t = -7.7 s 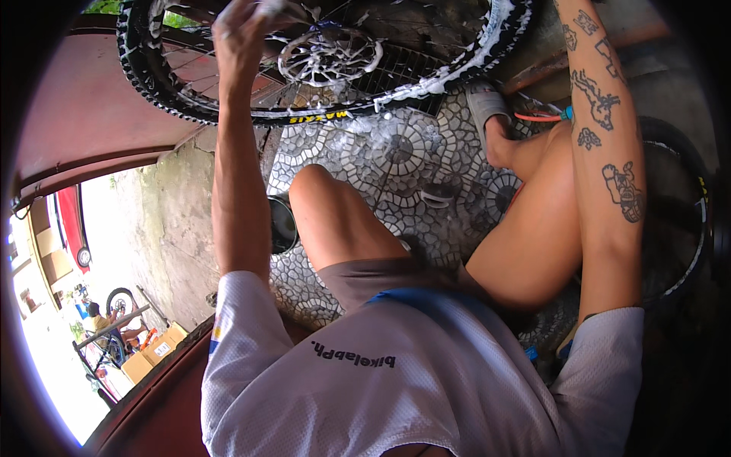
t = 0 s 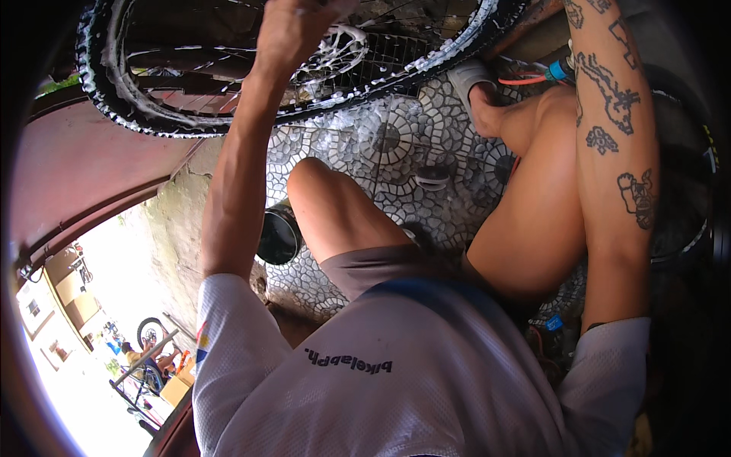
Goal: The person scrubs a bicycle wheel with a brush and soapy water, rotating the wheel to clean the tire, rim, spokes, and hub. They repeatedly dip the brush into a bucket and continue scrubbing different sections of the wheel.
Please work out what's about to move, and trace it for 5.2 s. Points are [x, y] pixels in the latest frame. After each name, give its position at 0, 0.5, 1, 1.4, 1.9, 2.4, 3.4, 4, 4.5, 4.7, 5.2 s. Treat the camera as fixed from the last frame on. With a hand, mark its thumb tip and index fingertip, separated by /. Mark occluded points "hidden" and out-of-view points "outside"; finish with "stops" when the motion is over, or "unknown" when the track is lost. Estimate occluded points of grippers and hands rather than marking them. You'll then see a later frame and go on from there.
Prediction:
soapy bicycle wheel with blue hub: hidden hidden hidden [289, 27] [278, 20] [288, 2] [259, 27] [217, 16] [256, 21] [250, 16] [257, 5]
green-handled toothbrush: hidden hidden hidden hidden [219, 59] [260, 37] [218, 63] [257, 64] [252, 61] [192, 113] [228, 45]
left hand: outside [163, 70]/[167, 55] [277, 227]/[277, 229] [233, 232]/[240, 234] [203, 51]/[210, 51] [248, 35]/[244, 32] [213, 70]/[210, 67] [247, 67]/[245, 62] [242, 77]/[239, 75] [186, 120]/[182, 118] [230, 48]/[225, 45]

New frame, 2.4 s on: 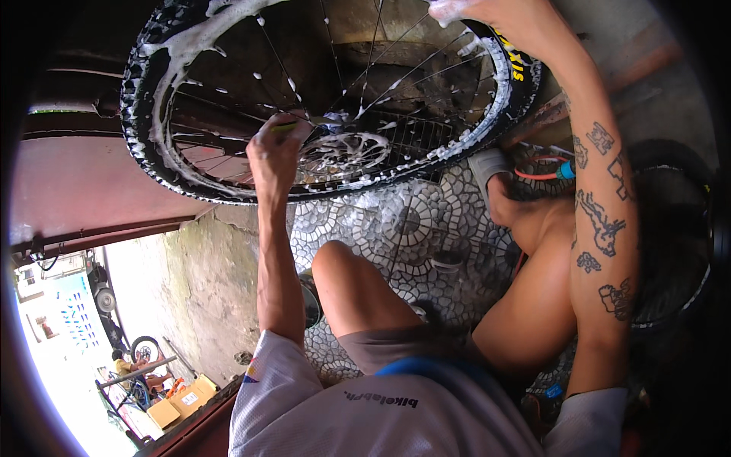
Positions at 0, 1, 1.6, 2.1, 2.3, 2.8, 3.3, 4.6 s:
soapy bicycle wheel with blue hub: [336, 109] [305, 119] [275, 126] [302, 112] [300, 113] [308, 108] [315, 103] [329, 113]
green-handled toothbrush: [304, 123] [261, 136] [296, 141] [292, 139] [234, 180] [273, 124] [287, 133] [304, 126]
left hand: [294, 121]/[289, 115] [256, 142]/[254, 138] [287, 143]/[285, 137] [282, 153]/[279, 149] [228, 185]/[223, 182] [274, 127]/[270, 122] [269, 132]/[264, 125] [297, 131]/[292, 126]
right hand: [441, 6]/outside [453, 45]/outside outside [360, 18]/[378, 20] outside outside/[326, 4] outside/[316, 9] [350, 75]/[408, 90]

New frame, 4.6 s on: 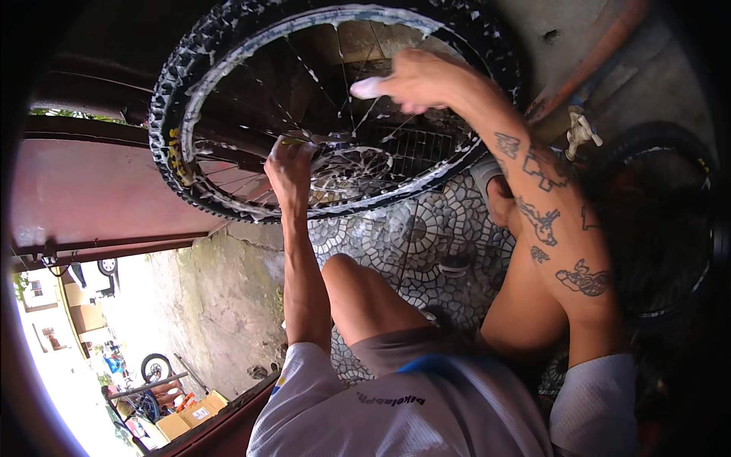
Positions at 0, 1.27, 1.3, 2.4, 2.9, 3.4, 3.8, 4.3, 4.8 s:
green-handled toothbrush: [314, 141] [301, 126] [300, 124] [304, 130] [313, 128] [268, 154] [332, 133] [330, 136] [312, 138]
left hand: [308, 144]/[303, 141] [308, 131]/[304, 124] [301, 130]/[297, 122] [303, 130]/[300, 126] [309, 128]/[305, 125] [258, 162]/[255, 152] [324, 133]/[323, 129] [318, 138]/[320, 133] [299, 139]/[297, 132]
right hand: [354, 91]/[406, 102] [406, 62]/[450, 66] [408, 60]/[451, 67] [385, 73]/[441, 92] [403, 63]/[415, 74] [308, 32]/[352, 48] [415, 68]/[460, 82] [427, 47]/[424, 71] [352, 39]/[374, 47]

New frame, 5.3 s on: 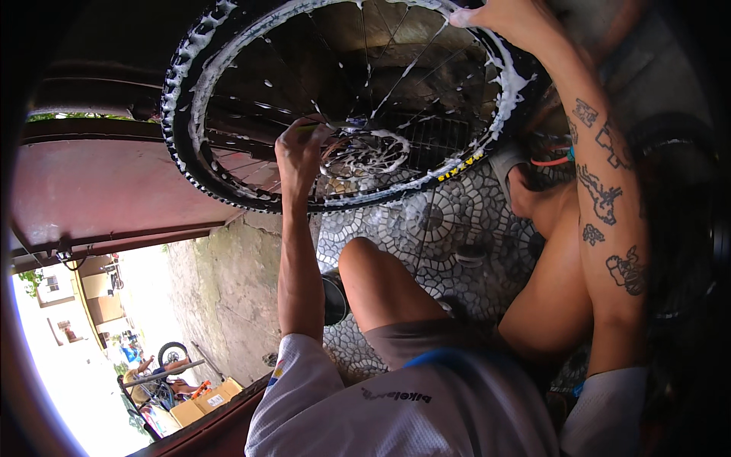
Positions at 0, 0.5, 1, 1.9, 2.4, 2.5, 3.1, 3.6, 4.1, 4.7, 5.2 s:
soapy bicycle wheel with blue hub: [354, 111] [353, 110] [351, 110] [330, 113] [329, 116] [330, 114] [324, 116] [329, 113] stops
green-handled toothbrush: [328, 126] [312, 127] [318, 127] [310, 124] [298, 123] [314, 124] [309, 124] [305, 121] [300, 124] [314, 116] [328, 116]
left hand: [322, 129]/[320, 124] [305, 125]/[302, 121] [313, 131]/[308, 125] [304, 124]/[299, 120] [293, 121]/[286, 120] [310, 128]/[304, 125] [301, 125]/[294, 122] [303, 122]/[298, 116] [291, 124]/[286, 120] [310, 118]/[303, 113] [326, 119]/[322, 111]
right hand: [459, 12]/outside [461, 10]/outside [456, 15]/outside [457, 16]/outside [465, 25]/outside [463, 24]/outside outside outside [429, 6]/outside outside outside

